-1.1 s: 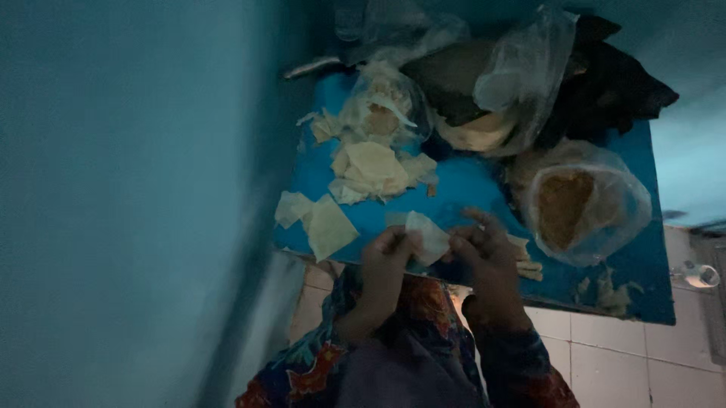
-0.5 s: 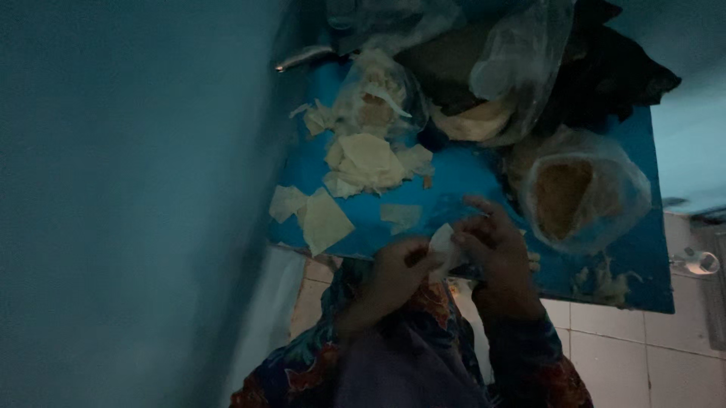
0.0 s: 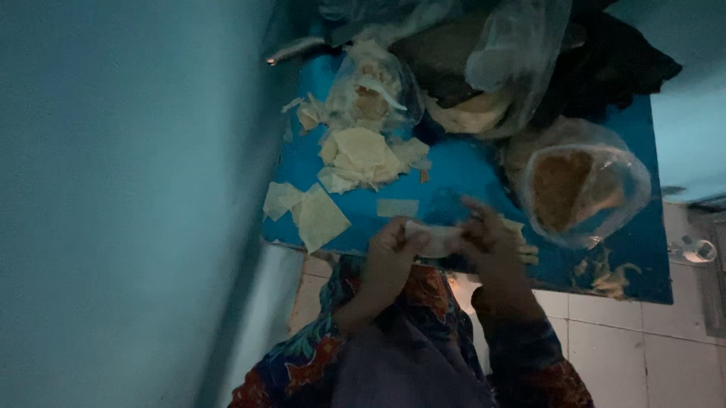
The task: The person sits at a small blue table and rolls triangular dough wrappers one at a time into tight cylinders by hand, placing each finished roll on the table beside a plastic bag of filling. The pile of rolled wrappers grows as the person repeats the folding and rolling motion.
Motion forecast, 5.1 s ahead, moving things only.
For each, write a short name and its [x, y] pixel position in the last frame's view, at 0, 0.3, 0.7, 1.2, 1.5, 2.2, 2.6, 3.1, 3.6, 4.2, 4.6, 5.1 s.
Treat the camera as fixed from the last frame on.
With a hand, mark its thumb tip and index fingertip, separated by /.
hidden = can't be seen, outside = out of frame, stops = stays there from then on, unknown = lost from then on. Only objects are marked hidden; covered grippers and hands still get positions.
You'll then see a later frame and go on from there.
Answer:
triangular dough wrapper: [433, 239] [432, 241] [441, 242] [452, 243] [452, 243] [451, 242] [453, 240] [443, 230] [444, 241] stops
left hand: [423, 233]/[424, 236] [424, 245]/[421, 230] [409, 234]/[413, 222] [431, 268]/[433, 250] [430, 271]/[433, 258] [435, 247]/[436, 243] [439, 229]/[437, 231] [429, 244]/[433, 237] [408, 268]/[427, 250] [405, 260]/[424, 246] [415, 264]/[429, 252] [419, 261]/[426, 252]
right hand: [451, 240]/[462, 198] [450, 232]/[460, 192] [469, 232]/[486, 189] [558, 275]/[579, 243] [535, 278]/[542, 262] [465, 251]/[472, 219] [464, 237]/[475, 191] [464, 247]/[458, 219] [631, 305]/[612, 271] [603, 313]/[588, 279] [605, 307]/[586, 279] [452, 261]/[440, 228]

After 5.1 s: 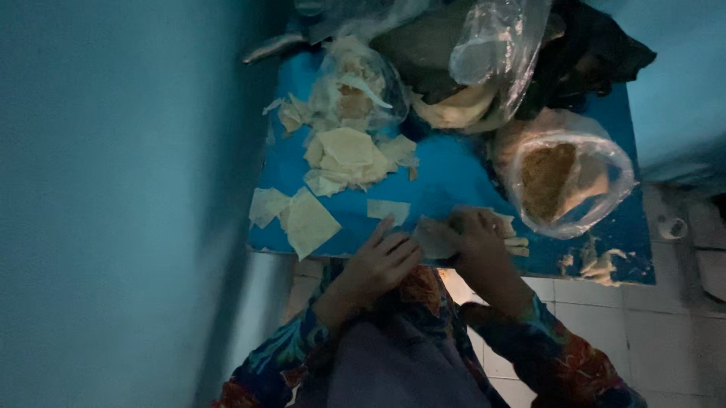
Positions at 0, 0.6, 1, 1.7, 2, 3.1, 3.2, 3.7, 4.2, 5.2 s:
left hand: [411, 259]/[418, 249] [408, 261]/[414, 252] [406, 258]/[415, 251] [410, 260]/[418, 251] [410, 256]/[417, 251] [416, 265]/[424, 248] [417, 278]/[424, 254] [420, 248]/[420, 239] [418, 241]/[422, 230] [414, 252]/[414, 238]
right hand: [444, 256]/[430, 224] [459, 251]/[428, 226] [553, 212]/[558, 192] [527, 195]/[538, 168] [451, 243]/[458, 222] [451, 260]/[443, 243] [454, 261]/[446, 244] [444, 248]/[435, 198] [437, 242]/[439, 191] [442, 251]/[438, 218]

